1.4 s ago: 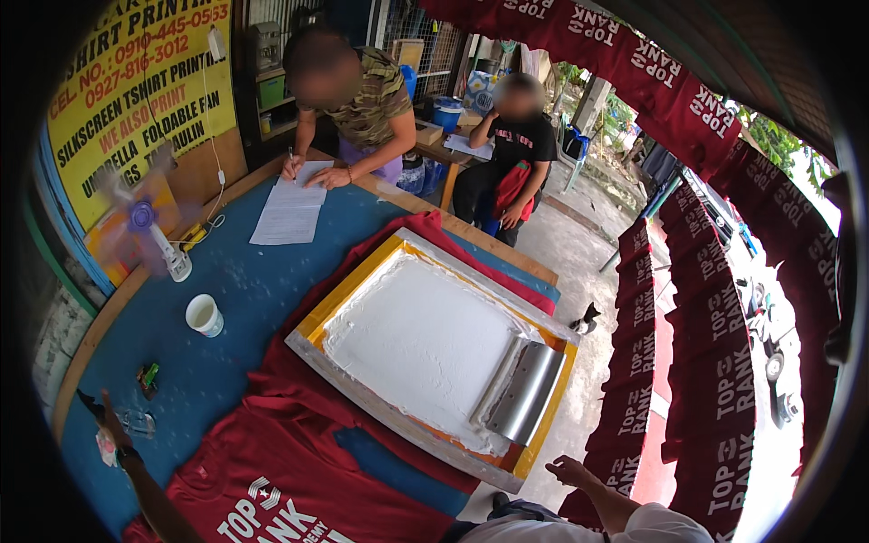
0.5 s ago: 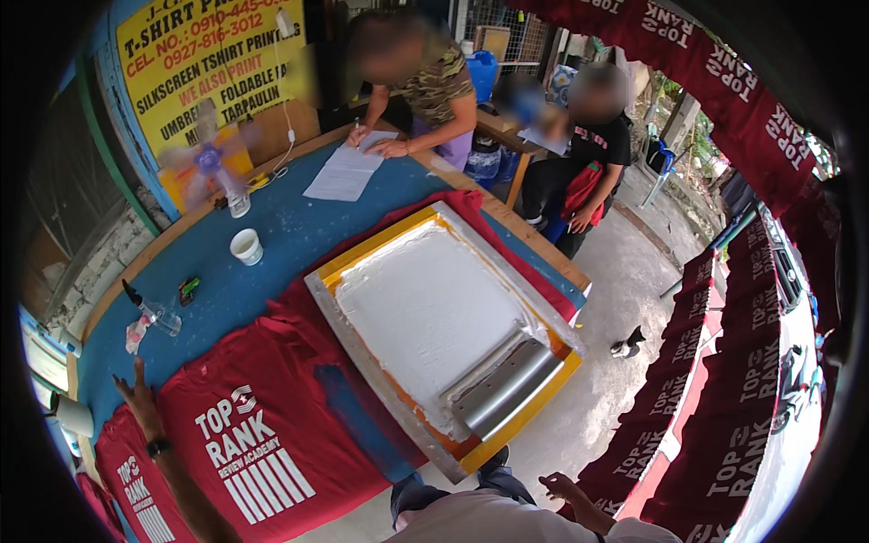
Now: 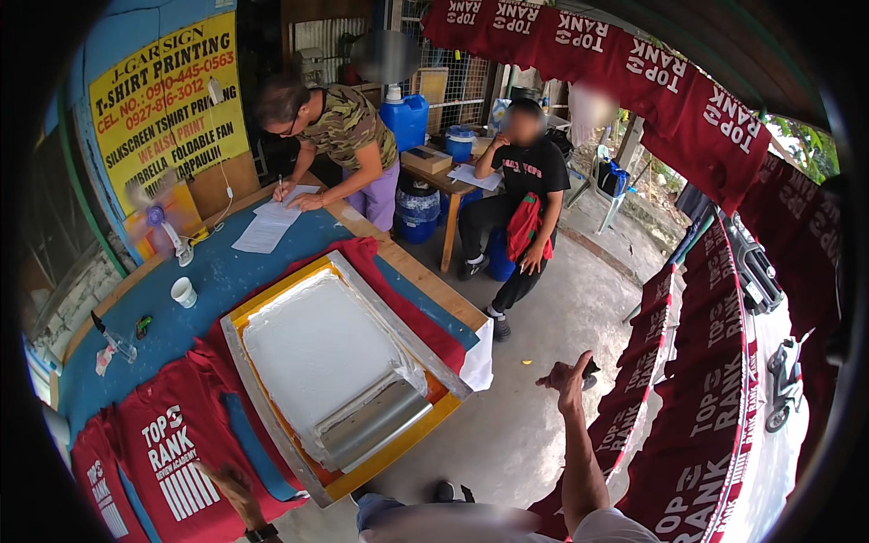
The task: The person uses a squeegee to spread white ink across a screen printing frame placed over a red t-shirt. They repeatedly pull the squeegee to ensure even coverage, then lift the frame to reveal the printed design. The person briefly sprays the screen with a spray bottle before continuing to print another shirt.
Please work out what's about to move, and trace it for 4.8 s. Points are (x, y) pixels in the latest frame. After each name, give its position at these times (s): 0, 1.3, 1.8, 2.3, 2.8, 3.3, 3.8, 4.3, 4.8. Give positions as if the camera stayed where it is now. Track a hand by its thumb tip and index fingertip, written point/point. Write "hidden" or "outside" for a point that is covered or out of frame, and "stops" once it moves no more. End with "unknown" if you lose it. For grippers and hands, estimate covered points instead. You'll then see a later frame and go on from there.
left hand: (197, 464)/(228, 471) (251, 452)/(241, 444) (242, 453)/(233, 446) stops
right hand: (587, 357)/(552, 384) (531, 473)/(538, 477) (600, 298)/(547, 325) (575, 302)/(531, 337) (517, 339)/(502, 337) (511, 358)/(496, 354) (511, 362)/(496, 360) (509, 365)/(494, 362) (506, 368)/(492, 366)

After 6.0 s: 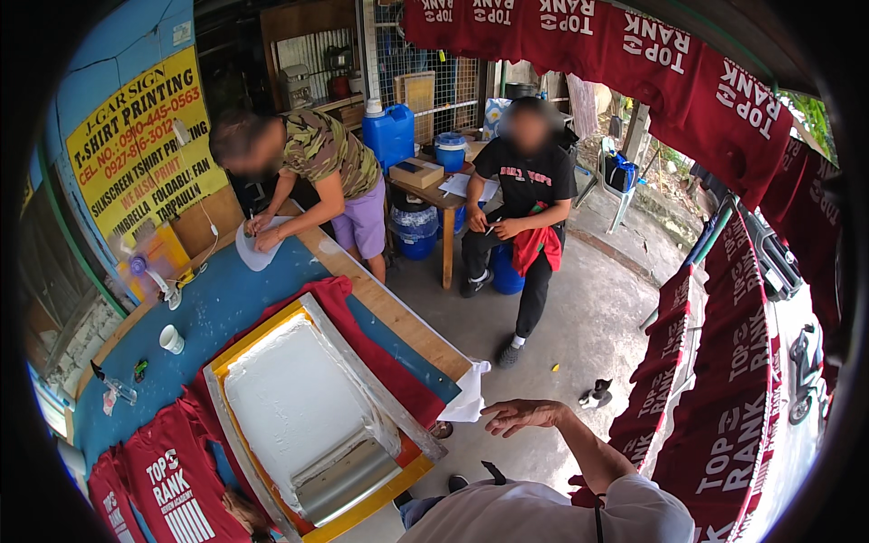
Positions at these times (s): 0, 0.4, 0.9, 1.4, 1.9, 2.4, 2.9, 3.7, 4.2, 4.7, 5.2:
left hand: (237, 488)/(231, 487) (235, 495)/(229, 487) (233, 494)/(226, 485) (235, 496)/(226, 488) (242, 501)/(235, 492) (251, 487)/(244, 479) outside outside outside outside outside
right hand: (492, 424)/(480, 414) (491, 427)/(479, 416) (526, 267)/(562, 236) (475, 338)/(488, 317) (421, 408)/(425, 389) (410, 387)/(420, 364) outside outside outside outside outside

